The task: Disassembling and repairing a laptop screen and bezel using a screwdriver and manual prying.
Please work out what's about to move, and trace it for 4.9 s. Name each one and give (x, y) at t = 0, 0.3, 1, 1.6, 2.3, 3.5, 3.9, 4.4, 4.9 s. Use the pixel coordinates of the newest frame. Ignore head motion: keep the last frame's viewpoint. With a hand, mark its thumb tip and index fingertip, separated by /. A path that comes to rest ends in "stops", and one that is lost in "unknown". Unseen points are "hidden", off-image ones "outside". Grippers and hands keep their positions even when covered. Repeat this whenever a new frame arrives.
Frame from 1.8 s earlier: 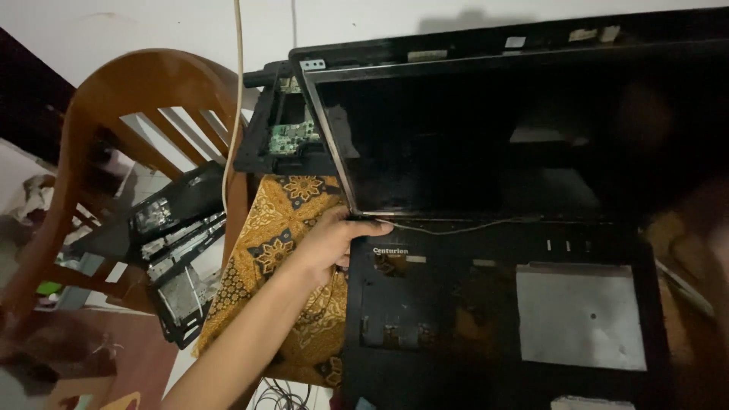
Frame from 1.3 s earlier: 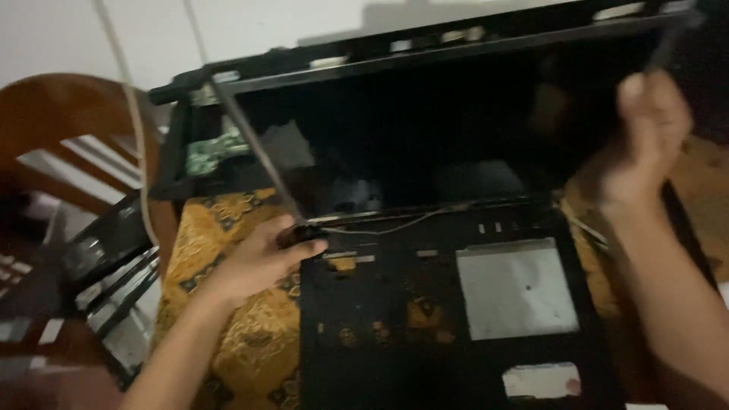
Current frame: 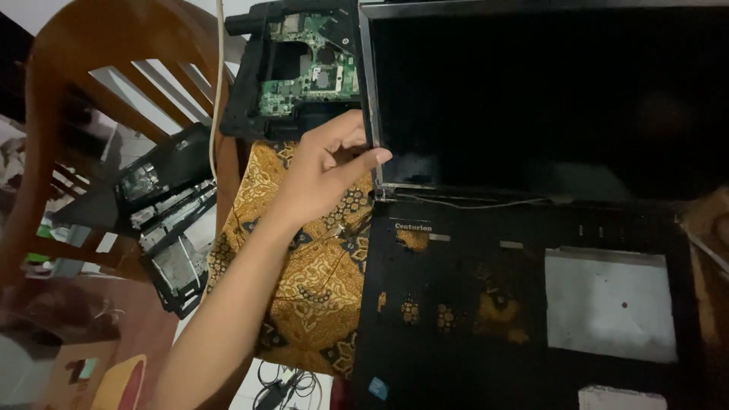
black laptop with exposed screen: (530, 188) (529, 192) (536, 180) (542, 193) (546, 190) (555, 190) stops
left hand: (386, 152)/(360, 160) (382, 155)/(374, 155) (383, 157)/(348, 159) (389, 170)/(376, 138) (396, 194)/(397, 118) (425, 194)/(390, 126) (422, 193)/(392, 123) (407, 184)/(374, 112) (366, 70)/(363, 40)

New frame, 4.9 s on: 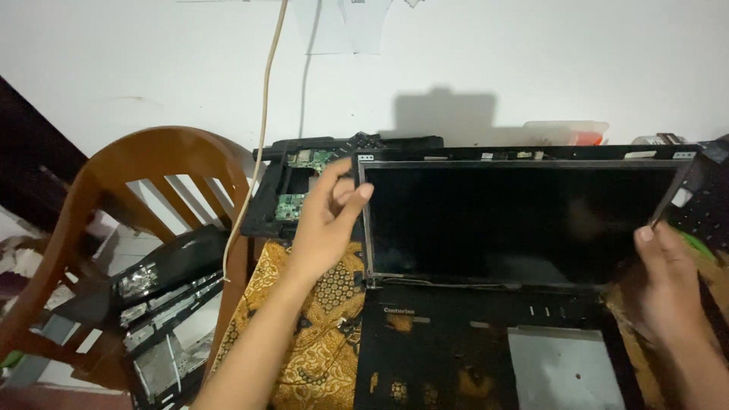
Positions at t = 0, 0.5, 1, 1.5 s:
left hand: (366, 189)/(363, 172) (370, 169)/(368, 178) (370, 170)/(336, 190) (369, 176)/(339, 199)

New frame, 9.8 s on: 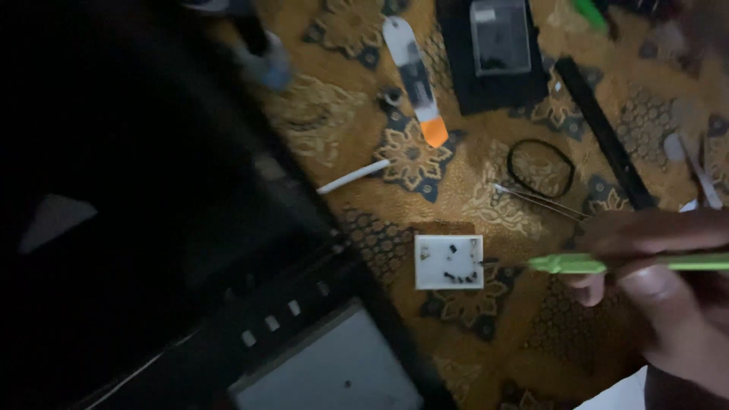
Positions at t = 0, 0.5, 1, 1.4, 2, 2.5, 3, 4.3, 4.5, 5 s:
black laptop with exposed screen: hidden (61, 344) outside outside outside outside outside (120, 377) (106, 396) outside
green precision screwdriver: (621, 263) hidden hidden hidden hidden hidden hidden outside outside outside
tiny black screw: (486, 263) hidden hidden hidden hidden hidden hidden outside stops

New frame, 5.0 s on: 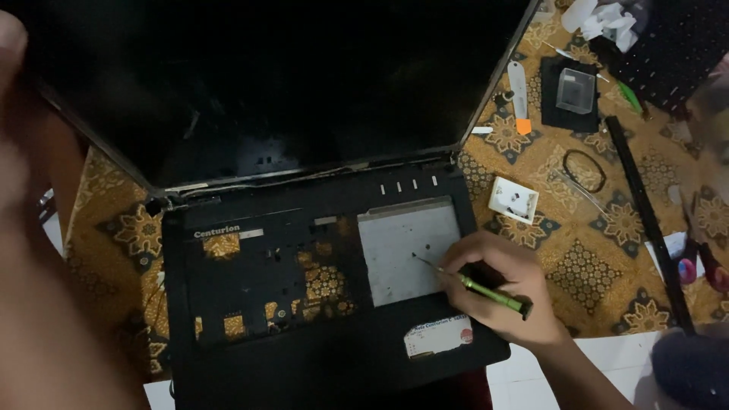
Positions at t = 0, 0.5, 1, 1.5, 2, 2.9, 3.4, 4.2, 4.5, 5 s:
black laptop with exposed screen: (310, 169) (312, 169) (304, 158) (298, 160) (306, 174) (306, 158) (287, 157) (312, 151) (327, 139) (316, 129)
green precision screwdriver: (481, 288) (478, 287) (542, 257) (586, 228) (489, 265) (473, 215) (485, 208) (598, 107) (634, 98) (690, 23)
tiny black screw: (413, 254) (413, 254) (416, 250) (418, 247) (421, 244) hidden hidden (460, 90) (491, 75) outside
left hand: (22, 26)/outside (19, 22)/outside (21, 20)/outside (25, 25)/outside (49, 38)/(85, 15) outside outside outside outside (511, 25)/outside
right hand: (443, 277)/(448, 275) (440, 275)/(444, 274) (486, 233)/(497, 230) (517, 197)/(534, 201) (436, 262)/(441, 251) (421, 214)/(423, 204) (436, 210)/(431, 192) (488, 106)/(519, 89) (518, 90)/(550, 73) (567, 17)/(614, 5)

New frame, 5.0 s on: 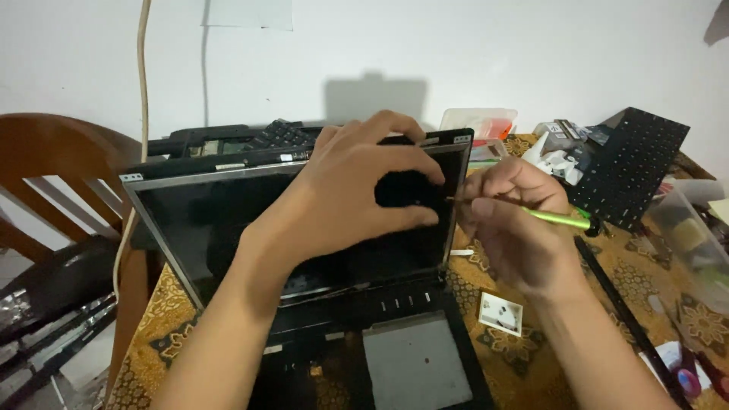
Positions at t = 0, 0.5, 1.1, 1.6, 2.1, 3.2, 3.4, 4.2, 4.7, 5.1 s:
black laptop with exposed screen: (325, 279) (324, 280) (326, 279) (328, 279) (329, 280) (332, 267) (339, 263) (317, 262) (297, 271) (292, 273)
green precision screwdriver: (538, 214) (521, 212) (513, 210) (514, 215) (516, 217) (511, 222) (527, 214) (544, 199) (530, 196) (527, 195)
tiny black screw: (449, 198) (437, 193) (434, 190) (433, 196) (432, 200) (437, 184) (451, 176) (478, 155) hidden hidden
left hand: (436, 217)/(440, 186) (433, 207)/(436, 193) (430, 207)/(435, 192) (434, 202)/(433, 198) (431, 204)/(430, 203) (417, 184)/(433, 177) (414, 178)/(436, 158) (435, 158)/(437, 135) (429, 161)/(438, 133) (429, 159)/(438, 133)
right hand: (473, 208)/(494, 204) (464, 202)/(480, 198) (458, 199)/(471, 195) (454, 206)/(470, 199) (447, 205)/(472, 200) (462, 204)/(475, 205) (479, 196)/(501, 199) (497, 172)/(511, 179) (486, 167)/(499, 169) (484, 167)/(499, 168)

